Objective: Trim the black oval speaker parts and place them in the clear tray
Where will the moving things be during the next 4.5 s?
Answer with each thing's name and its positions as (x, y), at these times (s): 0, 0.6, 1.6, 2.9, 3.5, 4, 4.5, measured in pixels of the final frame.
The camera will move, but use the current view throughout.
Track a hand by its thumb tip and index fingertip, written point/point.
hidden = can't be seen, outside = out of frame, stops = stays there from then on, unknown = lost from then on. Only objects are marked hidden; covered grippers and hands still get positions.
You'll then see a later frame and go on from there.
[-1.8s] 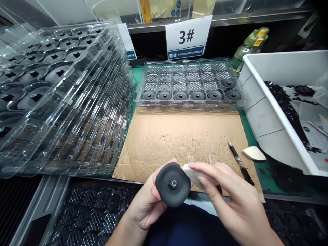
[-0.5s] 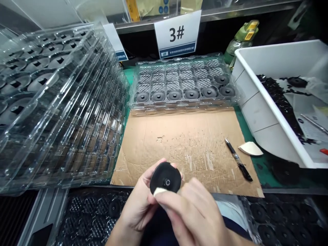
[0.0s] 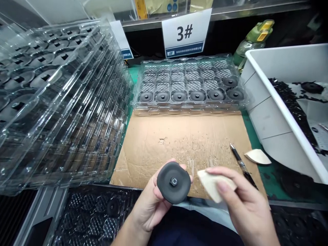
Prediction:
black oval speaker part: (174, 182) (173, 178) (172, 186) (178, 189) (171, 184) (173, 192) (178, 192)
cream wedge-shaped sponge: (214, 184) (206, 182) (177, 204) (228, 205) (177, 193) (205, 228) (218, 199)
left hand: (165, 190)/(173, 162) (158, 183)/(172, 160) (169, 197)/(169, 166) (166, 206)/(175, 166) (177, 197)/(176, 168) (165, 206)/(172, 168) (163, 201)/(176, 167)
right hand: (213, 182)/(205, 174) (206, 176)/(199, 170) (192, 190)/(182, 176) (219, 192)/(210, 184) (184, 205)/(165, 195) (194, 206)/(180, 203) (214, 189)/(205, 180)

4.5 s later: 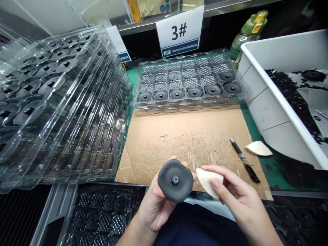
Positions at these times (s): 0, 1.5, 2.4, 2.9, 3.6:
black oval speaker part: (175, 180) hidden (172, 179) (168, 174) (182, 180)
cream wedge-shaped sponge: (209, 181) (163, 178) (173, 160) (181, 162) (182, 161)
right hand: (211, 178)/(203, 170) (178, 176)/(161, 176) (183, 174)/(164, 171) (185, 158)/(178, 155) (203, 176)/(196, 165)

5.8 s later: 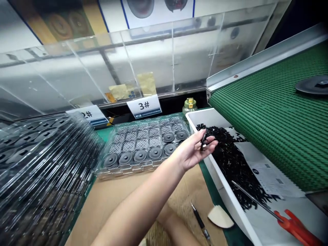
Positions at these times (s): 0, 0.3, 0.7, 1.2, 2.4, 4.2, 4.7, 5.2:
black oval speaker part: (204, 139) (150, 198) outside outside outside outside outside outside
left hand: (203, 132)/(208, 132) (141, 187)/(147, 181) outside/(99, 234) outside outside outside outside unknown

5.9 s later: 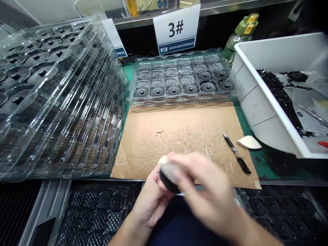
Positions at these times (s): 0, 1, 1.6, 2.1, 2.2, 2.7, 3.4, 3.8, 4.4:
black oval speaker part: (170, 178) (163, 177) (171, 180) (166, 186) (162, 180) (166, 178) (167, 187) (167, 186) hidden
cream wedge-shaped sponge: (169, 168) (182, 164) (174, 164) (149, 171) (178, 155) (164, 166) (165, 177) (187, 162) hidden
left hand: (168, 177)/(171, 157) (152, 180)/(167, 157) (166, 184)/(174, 166) (170, 181)/(175, 166) (158, 184)/(168, 161) (164, 176)/(169, 159) (171, 187)/(176, 165) (162, 188)/(175, 165) unknown
right hand: (187, 170)/(175, 159) (188, 162)/(179, 161) (179, 166)/(163, 169) (174, 174)/(152, 180) (183, 157)/(170, 158) (182, 172)/(168, 160) (181, 173)/(163, 180) (190, 162)/(182, 159) (175, 169)/(159, 173)

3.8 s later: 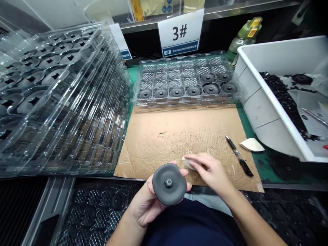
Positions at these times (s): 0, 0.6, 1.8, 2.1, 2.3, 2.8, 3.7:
black oval speaker part: (169, 184) hidden (166, 186) (168, 189) (160, 180) (155, 177) (172, 184)
cream wedge-shaped sponge: (188, 163) hidden (165, 176) (162, 176) (186, 155) (176, 159) (177, 158)
right hand: (192, 162)/(183, 159) (176, 168)/(161, 171) (186, 185)/(164, 183) (176, 181)/(157, 183) (187, 154)/(178, 149) (184, 163)/(175, 161) (178, 188)/(174, 181)

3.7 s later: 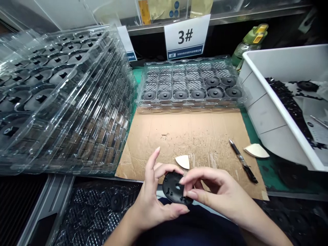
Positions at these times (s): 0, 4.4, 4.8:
left hand: (186, 214)/(158, 149) (151, 159)/(156, 153) (150, 170)/(156, 160)

